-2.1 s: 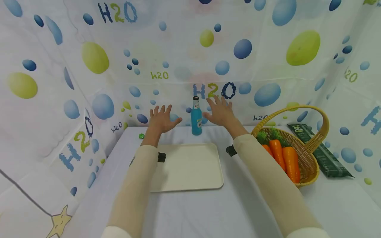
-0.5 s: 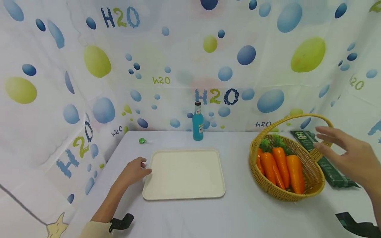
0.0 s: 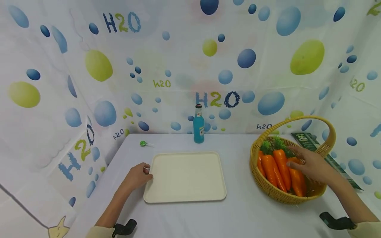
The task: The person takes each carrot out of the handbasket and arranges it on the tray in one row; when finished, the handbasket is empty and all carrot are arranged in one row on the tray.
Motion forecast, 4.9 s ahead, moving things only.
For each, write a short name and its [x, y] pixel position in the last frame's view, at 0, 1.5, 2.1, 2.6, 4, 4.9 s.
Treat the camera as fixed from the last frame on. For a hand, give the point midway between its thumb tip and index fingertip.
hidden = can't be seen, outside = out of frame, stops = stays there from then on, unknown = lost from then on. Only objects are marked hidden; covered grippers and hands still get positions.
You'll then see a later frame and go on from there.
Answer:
orange carrot with green top: [297, 177] [295, 173] [301, 169] [275, 162] [172, 163] [159, 174]
right hand: [281, 156] [286, 160] [294, 151] [273, 143] [163, 151] [152, 163]

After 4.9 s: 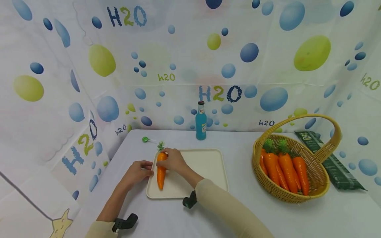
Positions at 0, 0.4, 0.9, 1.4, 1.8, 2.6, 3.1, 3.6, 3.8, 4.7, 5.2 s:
right hand: [154, 158] [152, 159] [151, 158] [155, 148] [169, 124] [236, 93] [294, 95] [315, 116] [306, 125] [273, 146] [273, 146]

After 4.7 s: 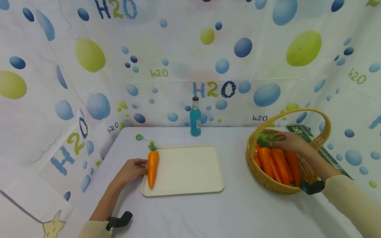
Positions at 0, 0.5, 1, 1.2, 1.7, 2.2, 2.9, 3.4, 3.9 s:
orange carrot with green top: [281, 165] [281, 165] [281, 165] [281, 165] [281, 167] [282, 163] [285, 159] [267, 167] [233, 147]
right hand: [267, 140] [266, 141] [263, 140] [265, 143] [268, 152] [270, 149] [272, 140] [255, 144] [223, 128]

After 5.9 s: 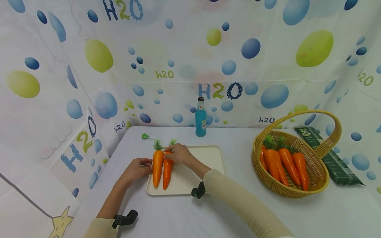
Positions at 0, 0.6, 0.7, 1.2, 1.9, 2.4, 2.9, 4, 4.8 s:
right hand: [160, 155] [160, 154] [160, 154] [166, 138] [213, 89] [273, 87] [308, 109] [266, 146] [259, 157]

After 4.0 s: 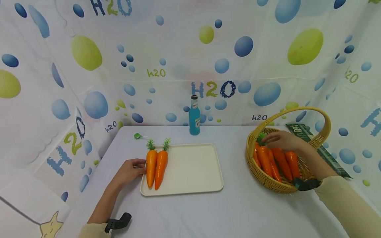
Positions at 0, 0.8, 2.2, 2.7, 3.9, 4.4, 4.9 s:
orange carrot with green top: [264, 162] [266, 164] [267, 145] [210, 132] [172, 167] stops
right hand: [259, 144] [252, 154] [254, 122] [199, 114] [164, 153] [163, 155] [165, 152]

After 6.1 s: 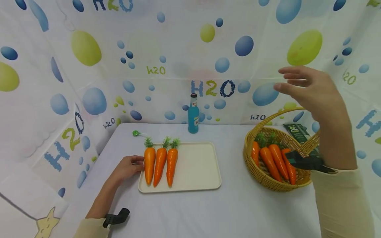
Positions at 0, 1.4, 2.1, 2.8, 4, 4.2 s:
orange carrot with green top: [279, 161] [279, 161] [276, 166] [279, 151] [223, 146] [201, 147]
right hand: [274, 77] [267, 142] [264, 154] [271, 134] [216, 127] [194, 129]

